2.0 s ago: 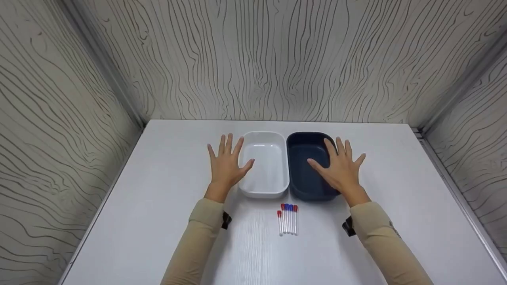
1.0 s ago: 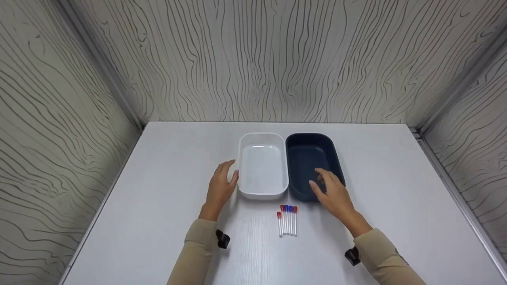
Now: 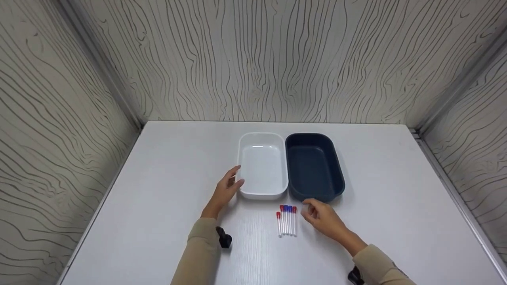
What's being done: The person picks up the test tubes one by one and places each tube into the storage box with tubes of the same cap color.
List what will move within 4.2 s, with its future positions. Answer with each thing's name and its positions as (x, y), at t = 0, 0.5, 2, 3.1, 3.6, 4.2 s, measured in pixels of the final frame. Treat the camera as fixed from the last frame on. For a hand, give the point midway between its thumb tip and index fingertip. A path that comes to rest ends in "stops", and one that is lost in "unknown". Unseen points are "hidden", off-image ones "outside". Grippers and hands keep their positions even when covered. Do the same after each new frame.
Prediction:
red-capped test tube: (295, 222) (295, 222) (296, 218) (281, 200) (274, 191) (267, 181)
right hand: (308, 216) (302, 226) (301, 224) (286, 208) (278, 198) (271, 188)

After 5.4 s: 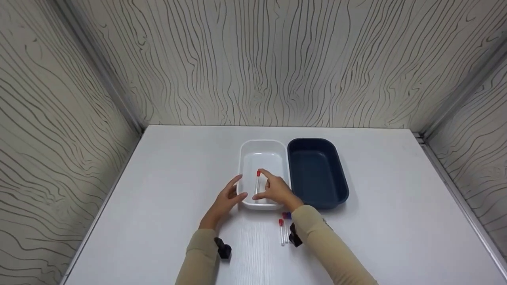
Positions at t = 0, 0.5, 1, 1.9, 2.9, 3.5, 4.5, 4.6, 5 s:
right hand: (261, 190) (258, 196) (260, 197) (258, 194) (267, 190) (275, 192) (286, 213) (288, 216) (295, 224)

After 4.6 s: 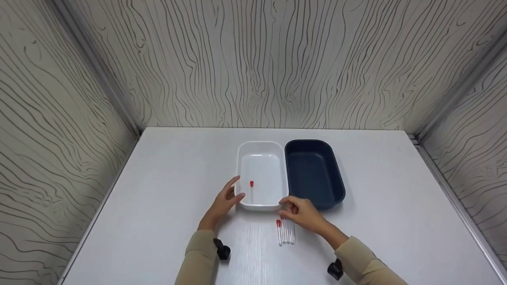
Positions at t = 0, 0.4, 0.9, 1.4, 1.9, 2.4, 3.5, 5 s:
red-capped test tube: (284, 229) (284, 229) (284, 229) (284, 229) (284, 229) (283, 228) (283, 225) (273, 193)
right hand: (285, 216) (292, 224) (294, 234) (292, 235) (289, 235) (289, 234) (287, 230) (278, 200)

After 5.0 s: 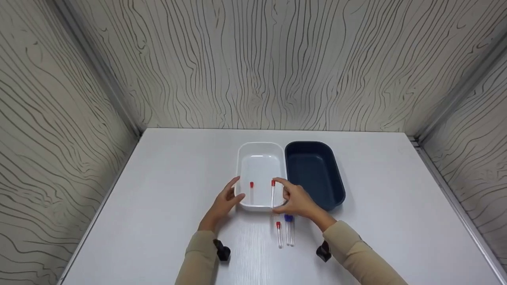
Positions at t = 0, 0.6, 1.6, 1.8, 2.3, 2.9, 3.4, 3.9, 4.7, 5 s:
red-capped test tube: (273, 195) (266, 189) (260, 186) (259, 186) (257, 190) (257, 193) stops
right hand: (278, 202) (272, 195) (265, 193) (264, 193) (261, 196) (262, 200) (262, 200) (262, 197) (265, 217) (269, 225)

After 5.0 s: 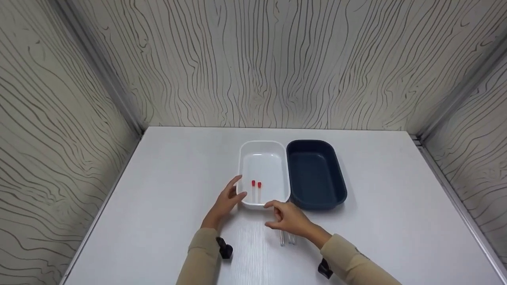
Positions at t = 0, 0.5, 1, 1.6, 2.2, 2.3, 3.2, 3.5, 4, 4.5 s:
red-capped test tube: (282, 235) (282, 235) (282, 235) (281, 233) (280, 232) (280, 231) (277, 221) (274, 215) (271, 200) (268, 191)
right hand: (271, 223) (279, 233) (284, 236) (285, 240) (284, 239) (284, 238) (281, 227) (278, 222) (275, 207) (272, 198)

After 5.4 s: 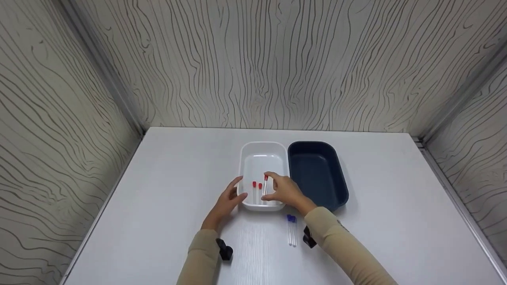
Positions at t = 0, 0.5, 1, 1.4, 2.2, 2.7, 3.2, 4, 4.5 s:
right hand: (269, 193) (266, 194) (266, 198) (267, 200) (266, 202) (265, 198) (266, 195) (279, 196) (296, 198)

